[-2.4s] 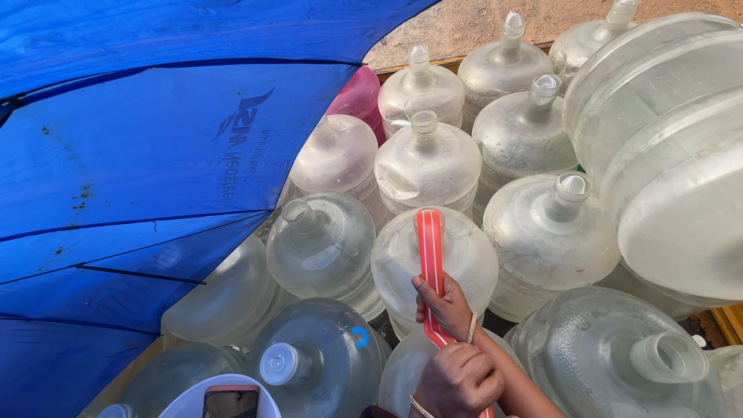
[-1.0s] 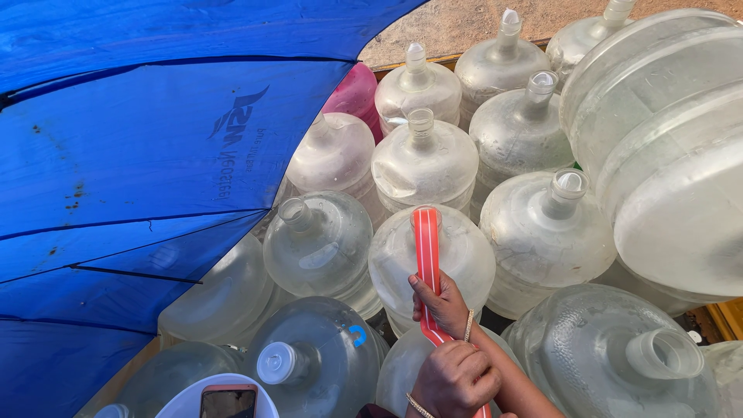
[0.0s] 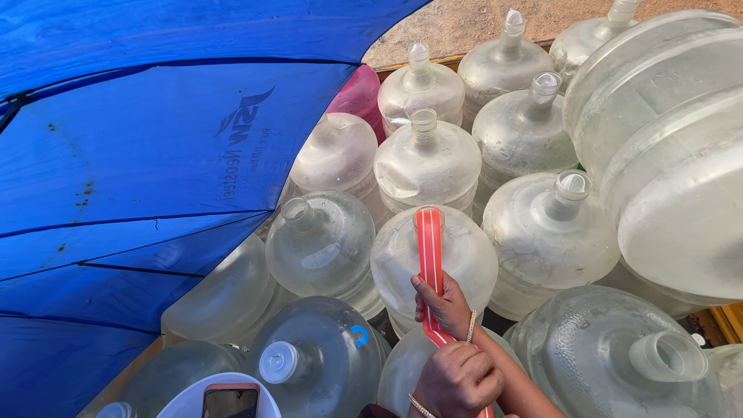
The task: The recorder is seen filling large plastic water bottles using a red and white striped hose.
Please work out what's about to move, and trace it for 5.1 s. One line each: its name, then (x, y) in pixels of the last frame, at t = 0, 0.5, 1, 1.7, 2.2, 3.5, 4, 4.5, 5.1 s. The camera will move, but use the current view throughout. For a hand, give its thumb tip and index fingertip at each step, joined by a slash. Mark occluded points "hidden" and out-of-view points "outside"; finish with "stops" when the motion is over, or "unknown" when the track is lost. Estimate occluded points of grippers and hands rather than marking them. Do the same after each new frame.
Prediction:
left hand: (516, 412)/(482, 380) (504, 398)/(480, 380) (502, 395)/(479, 381) (511, 406)/(483, 381) (516, 407)/(481, 382) (498, 397)/(484, 379) (496, 393)/(484, 380) stops

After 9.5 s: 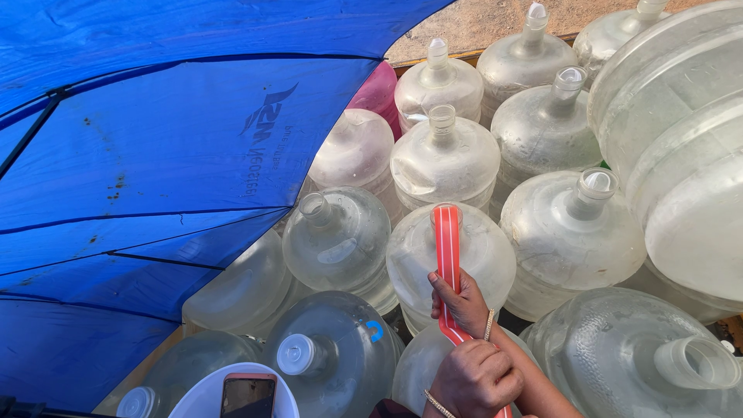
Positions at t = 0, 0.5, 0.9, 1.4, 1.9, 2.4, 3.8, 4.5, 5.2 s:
left hand: (520, 397)/(502, 380) (516, 395)/(503, 380) (520, 396)/(502, 380) (522, 396)/(498, 383) (537, 413)/(500, 382) (531, 406)/(499, 382) (538, 416)/(501, 383) stops

